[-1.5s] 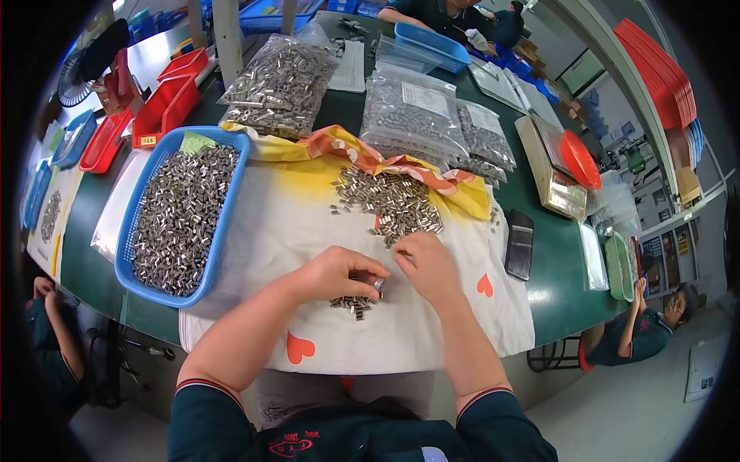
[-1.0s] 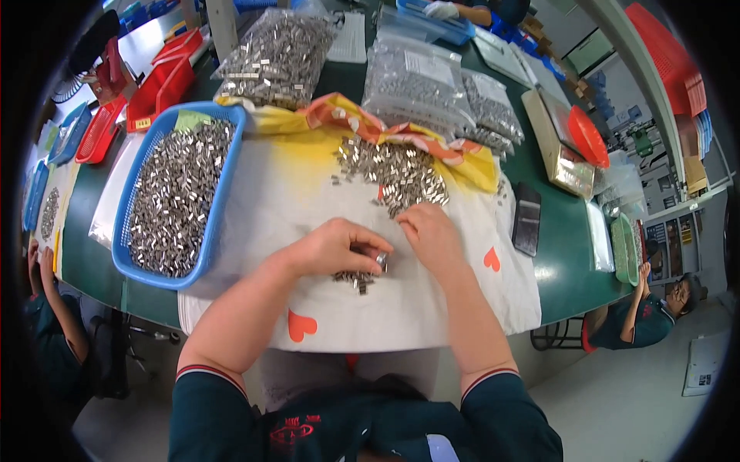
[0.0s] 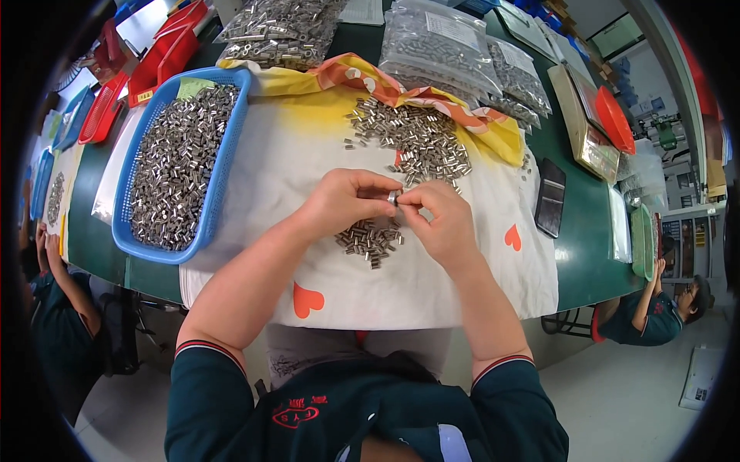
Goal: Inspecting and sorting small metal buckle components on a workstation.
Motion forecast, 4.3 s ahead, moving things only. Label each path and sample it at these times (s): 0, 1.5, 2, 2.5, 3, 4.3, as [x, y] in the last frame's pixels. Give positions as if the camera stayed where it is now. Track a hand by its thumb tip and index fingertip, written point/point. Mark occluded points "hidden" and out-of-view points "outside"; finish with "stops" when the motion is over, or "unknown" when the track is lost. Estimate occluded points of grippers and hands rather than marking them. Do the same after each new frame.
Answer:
right hand: [407, 206]/[405, 200] [402, 209]/[399, 202] [403, 213]/[403, 206] [418, 183]/[415, 177] [413, 198]/[412, 191] [402, 202]/[403, 191]

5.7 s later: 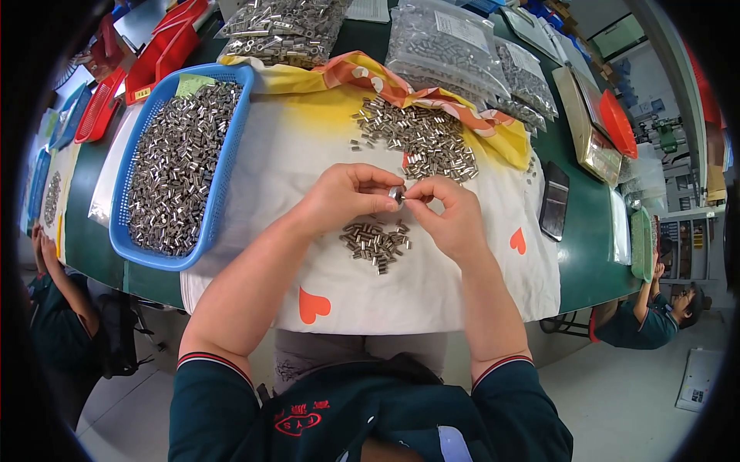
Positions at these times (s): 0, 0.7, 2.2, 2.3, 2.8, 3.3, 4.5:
small metal sleeve: hidden [419, 173] [401, 194] [402, 194] [404, 195] [395, 204] hidden
right hand: [411, 203]/[411, 196] [423, 188]/[421, 179] [410, 202]/[407, 195] [411, 200]/[409, 193] [411, 200]/[413, 193] [403, 212]/[404, 203] [402, 188]/[411, 206]

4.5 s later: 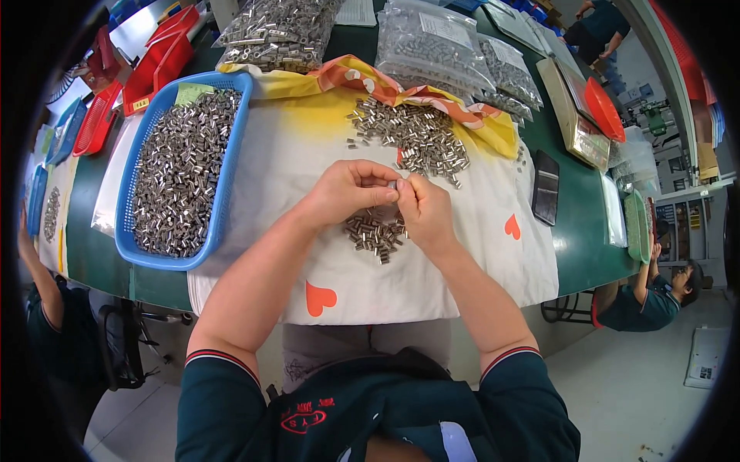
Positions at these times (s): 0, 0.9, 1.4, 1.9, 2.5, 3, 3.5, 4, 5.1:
round silver ring gauge: [393, 185] [385, 171] [394, 210] [376, 162] [378, 156] [331, 181] stops
handful of small metal sleeves: [376, 232] [376, 232] [376, 232] [376, 232] [351, 258] [355, 280] [370, 267] [362, 276] [390, 290]
left hand: [392, 194]/[399, 181] [384, 178]/[389, 162] [388, 223]/[397, 204] [375, 165]/[379, 152] [380, 165]/[379, 149] [334, 189]/[336, 171] [341, 332]/[348, 315] [375, 308]/[386, 307] [391, 291]/[417, 294]
right hand: [398, 181]/[407, 198] [440, 163]/[443, 182] [529, 153]/[537, 155] [382, 227]/[387, 192] [356, 269]/[342, 236] [349, 277]/[334, 254] [381, 252]/[376, 231] [354, 267]/[356, 252] [383, 278]/[384, 270]

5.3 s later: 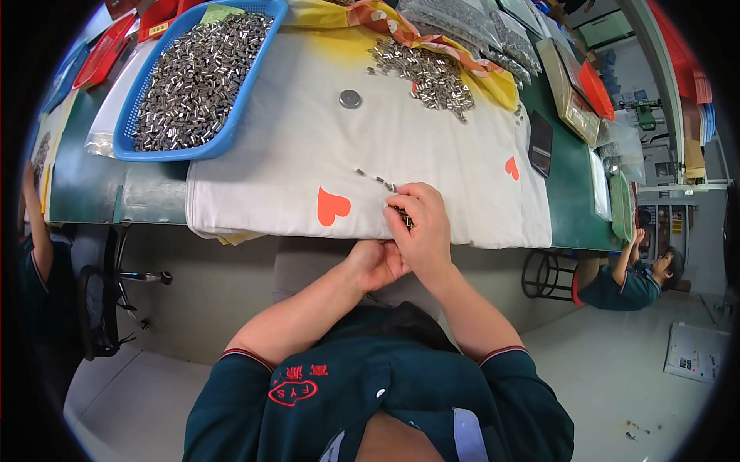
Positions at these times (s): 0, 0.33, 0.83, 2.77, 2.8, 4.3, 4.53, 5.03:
round silver ring gauge: [349, 99] [349, 99] [349, 99] [349, 99] [349, 99] [354, 102] [348, 105] [404, 112]
handful of small metal sleeves: [402, 216] [399, 231] [394, 250] [198, 90] [192, 78] hidden hidden hidden
left hand: [390, 219]/[416, 221] [387, 224]/[408, 226] [389, 218]/[415, 223] [197, 65]/[218, 54] [185, 47]/[206, 38] [348, 110]/[353, 99] [341, 113]/[349, 103] [391, 115]/[401, 103]
right hand: [392, 211]/[394, 202] [385, 242]/[388, 233] [437, 222]/[438, 213] [458, 238]/[452, 229] [459, 238]/[453, 229] [455, 123]/[452, 120] [434, 109]/[432, 105] [441, 111]/[439, 103]

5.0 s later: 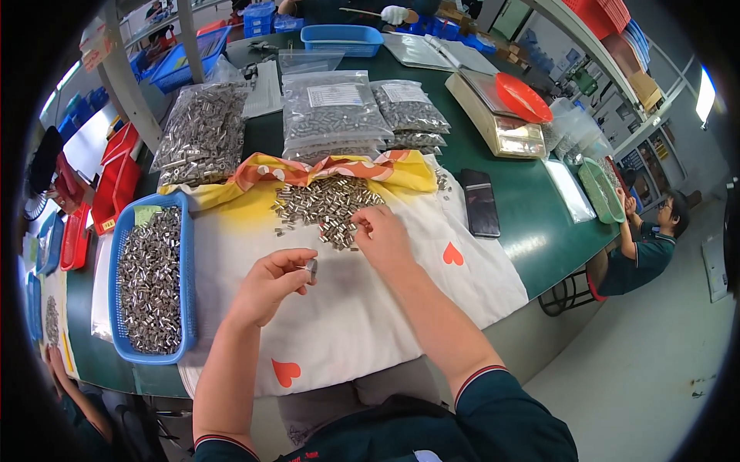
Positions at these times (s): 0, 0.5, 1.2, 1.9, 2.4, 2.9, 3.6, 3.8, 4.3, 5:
round silver ring gauge: [311, 268] [299, 256] [320, 264] [316, 266] [318, 266] [318, 268] [330, 287] [333, 306] [337, 288] [318, 261]
small metal sleeve: hidden hidden hidden hidden hidden hidden hidden hidden [357, 240] [319, 262]
left hand: [303, 274]/[311, 254] [292, 260]/[297, 242] [313, 273]/[318, 251] [313, 275]/[316, 256] [314, 272]/[319, 254] [312, 273]/[318, 256] [326, 297]/[331, 279] [328, 314]/[335, 295] [330, 300]/[334, 282] [314, 270]/[316, 247]
right hand: [359, 231]/[354, 224] [334, 271]/[332, 268] [331, 265]/[329, 259] [328, 269]/[324, 262] [470, 195]/[502, 175] [465, 198]/[497, 177] [463, 198]/[494, 172] [386, 247]/[387, 218] [363, 247]/[361, 241] [329, 262]/[324, 256]

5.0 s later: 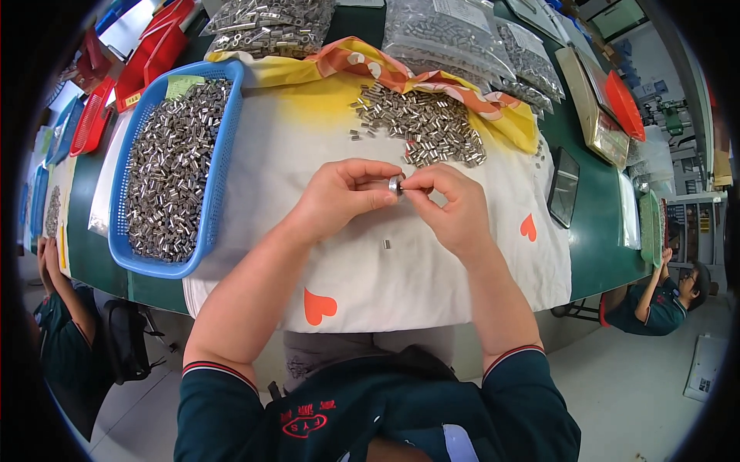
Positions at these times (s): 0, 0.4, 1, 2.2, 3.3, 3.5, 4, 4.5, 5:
round silver ring gauge: [395, 186] [400, 197] [402, 198] [395, 201] [395, 191] [397, 199] [400, 195] [399, 189] [402, 199]
left hand: [391, 195]/[398, 169] [396, 207]/[403, 184] [399, 213]/[406, 190] [393, 211]/[398, 189] [393, 203]/[396, 183] [397, 209]/[400, 189] [394, 211]/[403, 189] [395, 201]/[399, 179] [399, 210]/[403, 187]
right hand: [413, 192]/[410, 183] [416, 205]/[416, 193] [429, 178]/[430, 174] [410, 206]/[410, 195] [412, 201]/[411, 192] [415, 204]/[413, 192] [428, 177]/[429, 172] [415, 197]/[412, 189] [423, 190]/[418, 182]

